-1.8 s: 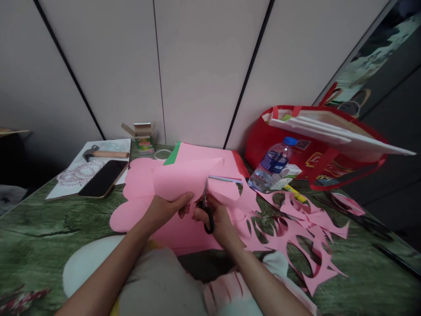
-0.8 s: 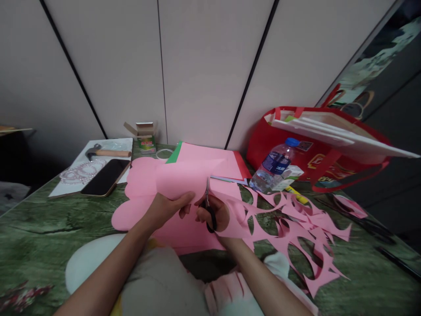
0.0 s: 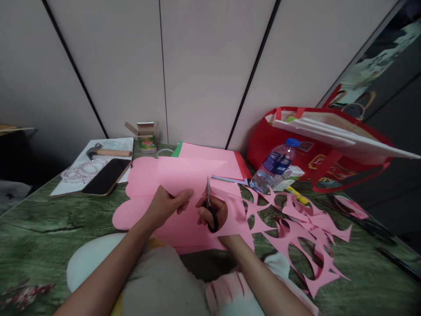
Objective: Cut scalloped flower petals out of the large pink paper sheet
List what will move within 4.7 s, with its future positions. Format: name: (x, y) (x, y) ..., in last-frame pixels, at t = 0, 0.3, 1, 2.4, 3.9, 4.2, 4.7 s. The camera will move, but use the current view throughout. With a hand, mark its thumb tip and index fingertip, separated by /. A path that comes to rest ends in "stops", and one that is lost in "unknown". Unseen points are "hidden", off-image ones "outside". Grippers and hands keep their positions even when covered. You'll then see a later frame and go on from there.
left hand: (193, 191)/(185, 206) (191, 190)/(184, 208) (196, 196)/(186, 207) (194, 194)/(184, 207) (195, 193)/(187, 209) (196, 195)/(188, 213) (196, 196)/(188, 214)

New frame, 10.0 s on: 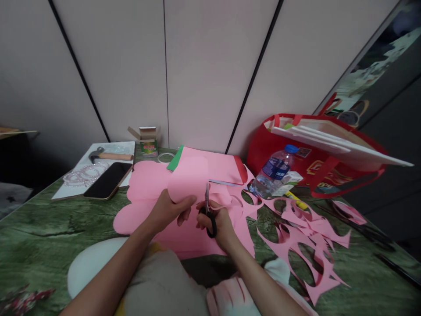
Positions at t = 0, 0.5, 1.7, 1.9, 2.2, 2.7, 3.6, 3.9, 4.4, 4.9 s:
black-handled scissors: (208, 210) (208, 210) (204, 222) (205, 214) (207, 211) stops
left hand: (196, 198)/(187, 217) (195, 197)/(185, 216) (189, 189)/(196, 190) (193, 194)/(196, 197) (197, 198)/(198, 206) (196, 198)/(196, 198) (196, 199)/(195, 203) (195, 198)/(195, 203) (194, 197)/(192, 204) (194, 194)/(194, 197)
right hand: (196, 215)/(198, 209) (197, 216)/(198, 211) (211, 229)/(190, 225) (200, 220)/(194, 214) (198, 215)/(198, 216) stops

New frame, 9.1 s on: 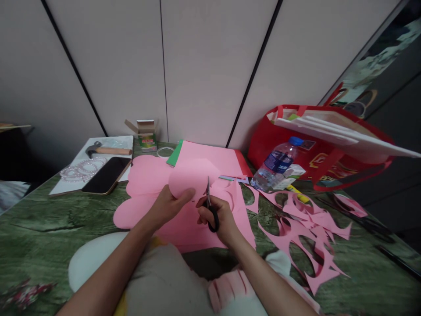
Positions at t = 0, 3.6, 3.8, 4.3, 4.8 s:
black-handled scissors: (209, 204) (216, 202) (218, 201) (214, 205) (215, 207)
pink paper piece: (193, 179) (204, 174) (208, 174) (201, 175) (199, 182)
left hand: (194, 190)/(194, 197) (209, 190)/(199, 185) (184, 167)/(184, 177) (204, 184)/(198, 192) (205, 189)/(202, 201)
right hand: (198, 209)/(199, 209) (202, 201)/(201, 201) (206, 201)/(206, 202) (198, 208)/(202, 204) (201, 209)/(205, 209)

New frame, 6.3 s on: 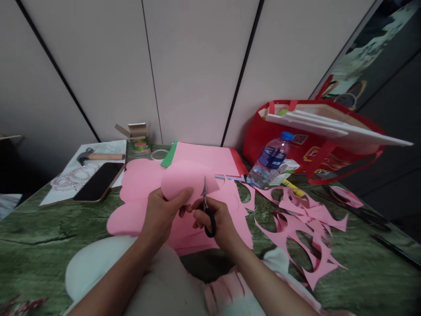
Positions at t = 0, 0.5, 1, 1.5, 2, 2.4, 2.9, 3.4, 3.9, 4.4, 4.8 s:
left hand: (193, 191)/(187, 204) (189, 188)/(185, 201) (187, 185)/(187, 192) (194, 192)/(188, 212) (195, 193)/(189, 213) (194, 192)/(189, 213) (192, 191)/(188, 209) (191, 190)/(189, 206) (190, 188)/(191, 197) (194, 191)/(194, 204) (193, 191)/(194, 203)
right hand: (192, 212)/(194, 212) (192, 213)/(194, 212) (191, 215)/(192, 213) (191, 214)/(197, 201) (192, 211)/(200, 200) (193, 211)/(199, 199) (193, 210)/(201, 198) (193, 210)/(200, 198) (192, 210)/(199, 196) (193, 209)/(202, 194) (193, 208)/(204, 194)

